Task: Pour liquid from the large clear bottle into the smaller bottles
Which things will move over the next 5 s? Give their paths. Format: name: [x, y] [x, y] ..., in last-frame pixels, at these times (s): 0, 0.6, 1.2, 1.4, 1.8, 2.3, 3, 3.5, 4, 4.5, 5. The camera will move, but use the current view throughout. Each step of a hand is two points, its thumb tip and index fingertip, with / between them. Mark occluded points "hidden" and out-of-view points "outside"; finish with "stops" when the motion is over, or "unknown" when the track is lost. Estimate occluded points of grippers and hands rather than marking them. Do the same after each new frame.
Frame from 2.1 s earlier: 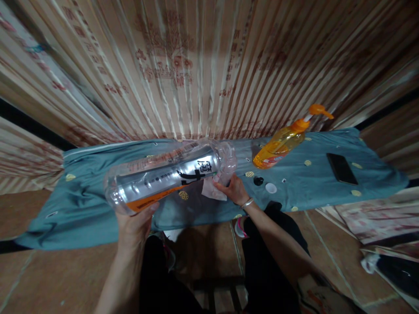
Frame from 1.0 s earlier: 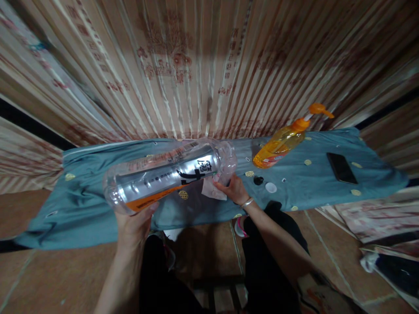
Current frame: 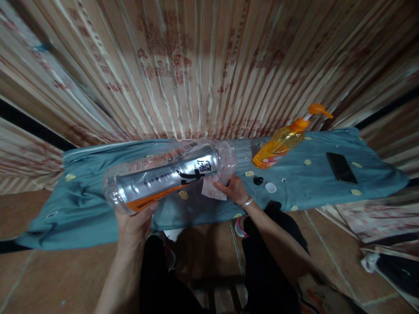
left hand: [162, 200]/[140, 179] [162, 199]/[141, 178] [162, 200]/[140, 182] [163, 200]/[141, 180] [163, 198]/[141, 178] [163, 199]/[142, 179] [164, 198]/[142, 178] [163, 199]/[140, 180] [163, 200]/[142, 180] [162, 200]/[143, 186] [161, 200]/[143, 189]

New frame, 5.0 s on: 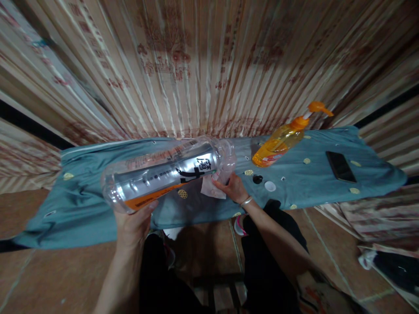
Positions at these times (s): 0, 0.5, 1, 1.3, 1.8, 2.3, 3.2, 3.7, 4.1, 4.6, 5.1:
left hand: [160, 199]/[141, 188] [161, 198]/[142, 184] [160, 198]/[142, 182] [160, 198]/[141, 185] [160, 198]/[141, 181] [161, 197]/[139, 180] [160, 197]/[145, 179] [161, 198]/[148, 183] [160, 198]/[148, 187] stops

